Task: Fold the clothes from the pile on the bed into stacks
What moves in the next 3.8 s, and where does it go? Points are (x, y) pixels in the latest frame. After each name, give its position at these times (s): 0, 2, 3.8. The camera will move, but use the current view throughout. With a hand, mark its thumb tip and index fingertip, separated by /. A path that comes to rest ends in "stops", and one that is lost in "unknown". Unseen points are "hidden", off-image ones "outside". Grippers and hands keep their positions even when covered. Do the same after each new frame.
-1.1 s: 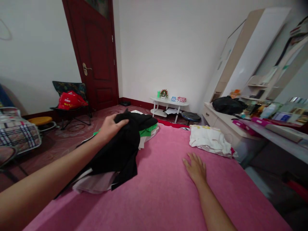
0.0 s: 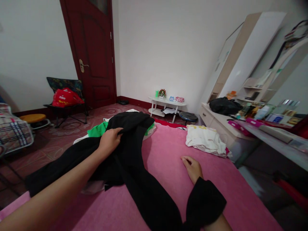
black long-sleeve shirt: (126, 151) (181, 184) (194, 174)
left hand: (122, 134)/(124, 129) (164, 163)/(160, 145) (158, 141)/(159, 141)
right hand: (183, 158)/(181, 158) (199, 155)/(195, 159) (219, 144)/(221, 143)

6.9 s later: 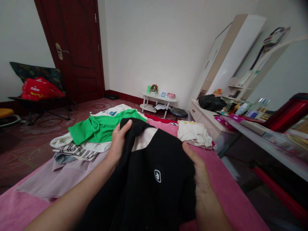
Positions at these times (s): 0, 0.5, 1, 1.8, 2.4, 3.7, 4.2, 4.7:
black long-sleeve shirt: (149, 180) (176, 183) (193, 188) (195, 189) (196, 186) hidden hidden (158, 192)
right hand: (182, 141)/(172, 139) (242, 139)/(247, 142) (249, 143)/(252, 144) (248, 143)/(253, 139) (247, 142)/(253, 139) unknown

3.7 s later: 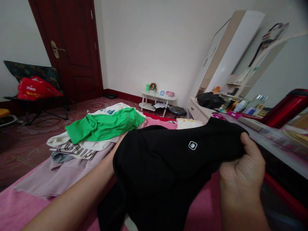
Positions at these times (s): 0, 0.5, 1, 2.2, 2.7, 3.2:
black long-sleeve shirt: hidden hidden (156, 189) (149, 176) (144, 187) (154, 155)

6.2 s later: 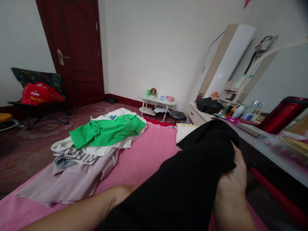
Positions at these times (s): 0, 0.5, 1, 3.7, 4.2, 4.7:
black long-sleeve shirt: hidden (151, 140) (140, 171) (162, 157) (166, 174) (163, 179)

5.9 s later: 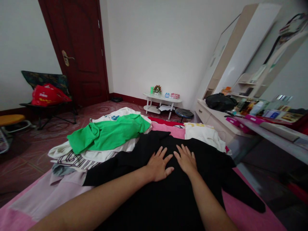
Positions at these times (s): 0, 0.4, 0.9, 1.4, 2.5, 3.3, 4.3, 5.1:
black long-sleeve shirt: (168, 183) (167, 182) (167, 189) (156, 192) (158, 196) (171, 180) (190, 184) (175, 153)
left hand: (174, 169)/(173, 155) (167, 143)/(163, 136) (167, 157)/(162, 146) (116, 185)/(129, 161) (96, 205)/(100, 192) (137, 181)/(140, 166) (175, 194)/(175, 198) (157, 134)/(159, 121)
right hand: (176, 152)/(177, 146) (178, 151)/(181, 146) (179, 156)/(182, 150) (179, 160)/(183, 154) (168, 166)/(173, 159) (188, 148)/(190, 144) (208, 157)/(214, 151) (198, 120)/(209, 107)

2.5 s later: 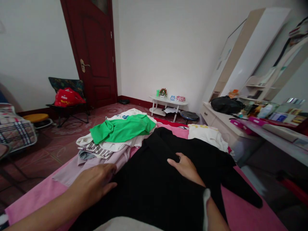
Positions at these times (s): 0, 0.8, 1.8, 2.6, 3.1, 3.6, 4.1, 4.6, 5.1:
black long-sleeve shirt: (161, 183) (173, 172) (189, 176) (177, 149) (177, 152) (176, 152) (175, 159) (176, 160) (179, 155)
left hand: (112, 182)/(114, 174) (143, 169)/(146, 158) (174, 177)/(175, 181) (161, 132)/(163, 121) unknown
right hand: (170, 160)/(176, 155) (190, 146)/(192, 142) (208, 155)/(215, 150) (199, 120)/(209, 108) (191, 188)/(189, 170) (195, 192)/(185, 186) outside (160, 198)/(156, 191) (163, 165)/(165, 155)

